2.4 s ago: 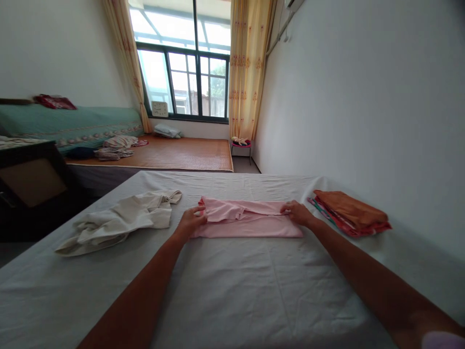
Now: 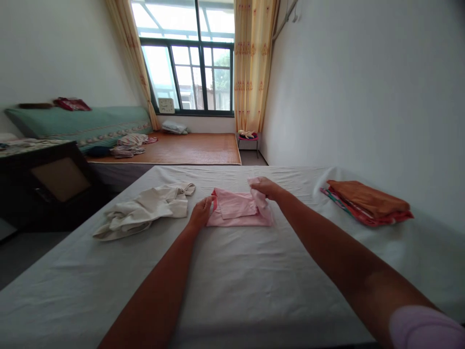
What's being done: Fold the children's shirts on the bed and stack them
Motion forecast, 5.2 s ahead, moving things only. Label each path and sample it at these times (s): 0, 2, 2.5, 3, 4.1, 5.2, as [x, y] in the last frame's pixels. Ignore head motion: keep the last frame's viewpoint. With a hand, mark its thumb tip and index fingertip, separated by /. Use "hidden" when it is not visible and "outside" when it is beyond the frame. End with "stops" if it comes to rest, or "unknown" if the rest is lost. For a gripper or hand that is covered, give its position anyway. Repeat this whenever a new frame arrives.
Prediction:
pink child's shirt: [240, 208] [354, 159] [370, 196] [375, 198] stops
cream-white child's shirt: [145, 209] [145, 209] [145, 209] [153, 207] [217, 203] [255, 232]
left hand: [211, 198]/[216, 199] [221, 206]/[221, 201] [224, 210]/[224, 204] [168, 222]/[173, 213] [167, 191]/[163, 187] [281, 264]/[275, 266]
right hand: [248, 187]/[252, 189] [361, 162]/[361, 154] [374, 195]/[373, 184] [280, 215]/[273, 212] [300, 197]/[295, 194] [291, 204]/[286, 202]

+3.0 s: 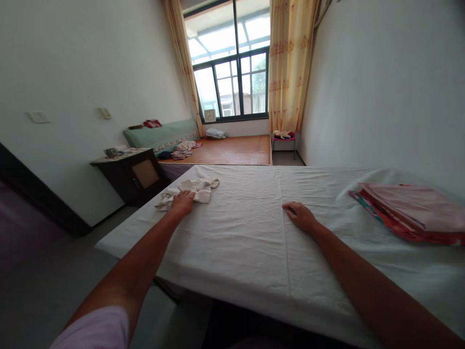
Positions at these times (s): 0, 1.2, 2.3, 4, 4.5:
cream-white child's shirt: [187, 192] [235, 196] [255, 220] [241, 208] [244, 209]
left hand: [194, 202]/[198, 197] [194, 180]/[193, 178] [259, 240]/[257, 243] [211, 185]/[209, 182] [212, 195]/[211, 187]
right hand: [288, 211]/[282, 207] [310, 195]/[307, 192] [297, 201]/[294, 199] [313, 194]/[311, 195] [270, 199]/[270, 192]

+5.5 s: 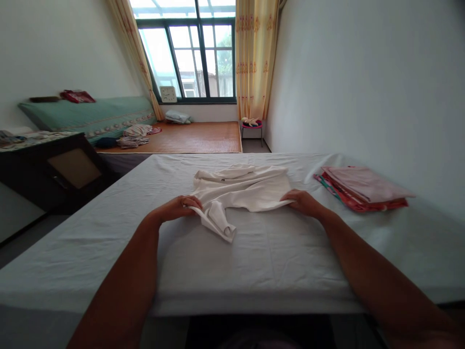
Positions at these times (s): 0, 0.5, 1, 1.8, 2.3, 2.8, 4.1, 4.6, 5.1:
cream-white child's shirt: [240, 192] [238, 202] [248, 192] [246, 196] [247, 195] [232, 198] [233, 196] [244, 195] [244, 195]
left hand: [196, 216]/[200, 216] [194, 199]/[196, 200] unknown
right hand: [288, 207]/[282, 205] [301, 199]/[298, 203] [297, 191]/[296, 179] [297, 197]/[295, 187] [297, 196]/[294, 186] [240, 182]/[240, 172] [225, 200]/[219, 190] [238, 185]/[239, 184] [234, 191]/[227, 190]

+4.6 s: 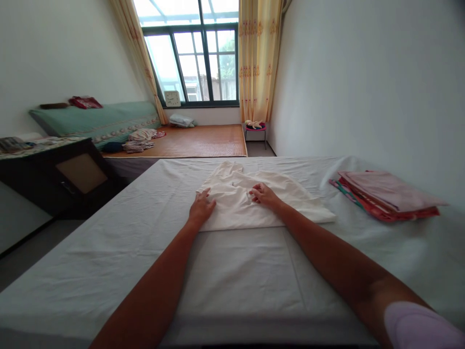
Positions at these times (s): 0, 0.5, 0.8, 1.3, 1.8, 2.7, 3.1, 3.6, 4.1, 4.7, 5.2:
left hand: [212, 199]/[210, 189] [200, 196]/[203, 190] [208, 195]/[208, 193] [211, 181]/[212, 181] [215, 208]/[218, 212] [218, 200]/[221, 199] [216, 199]/[219, 197] [211, 200]/[210, 201] [230, 207]/[229, 196] stops
right hand: [251, 191]/[252, 190] [248, 197]/[240, 196] [243, 205]/[238, 204] [245, 204]/[238, 203] [255, 191]/[248, 188] [252, 196]/[245, 188] [246, 199]/[242, 183] [250, 198]/[243, 197] [235, 211]/[231, 201] [288, 174]/[285, 175] [271, 179]/[271, 178]

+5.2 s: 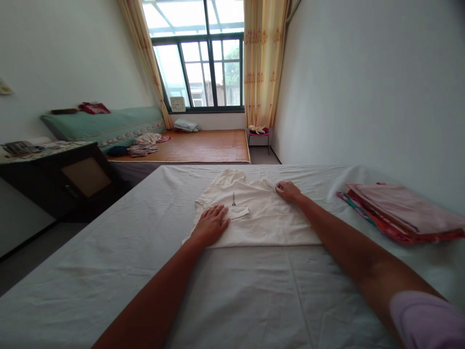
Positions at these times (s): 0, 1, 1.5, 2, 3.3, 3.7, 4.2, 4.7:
cream-white child's shirt: [260, 213] [258, 213] [263, 216] [266, 215] [251, 223] [259, 221] stops
left hand: [229, 220]/[229, 209] [228, 221]/[229, 210] [217, 213]/[220, 201] [219, 214]/[223, 207] unknown
right hand: [275, 190]/[275, 188] [242, 182]/[238, 178] [286, 183]/[280, 178] [301, 189]/[302, 187] [264, 205]/[255, 208] [305, 223]/[293, 213] [321, 210]/[307, 203] [332, 211]/[315, 201]

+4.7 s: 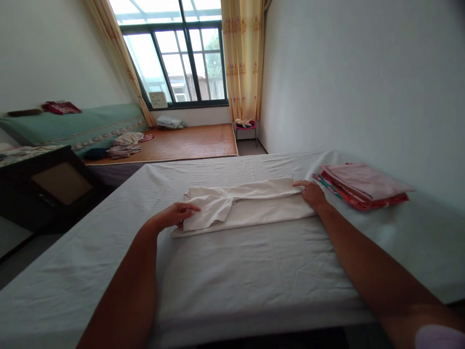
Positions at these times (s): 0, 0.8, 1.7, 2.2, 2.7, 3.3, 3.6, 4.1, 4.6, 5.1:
cream-white child's shirt: [246, 206] [243, 204] [245, 204] [245, 205] [243, 206] [244, 206] [245, 205] [246, 206] [245, 206] [229, 207]
left hand: [197, 215]/[199, 212] [195, 186]/[196, 185] [228, 210]/[227, 214] [215, 202]/[215, 198] [218, 207]/[222, 199] [214, 203]/[212, 198] [210, 202]/[207, 196] stops
right hand: [307, 192]/[293, 184] [280, 197]/[272, 195] [281, 197]/[274, 196] [278, 194]/[276, 197] [251, 184]/[251, 185] [244, 186]/[241, 182] [256, 193]/[255, 185] [294, 192]/[295, 188] [289, 192]/[291, 193] [239, 196]/[241, 197]

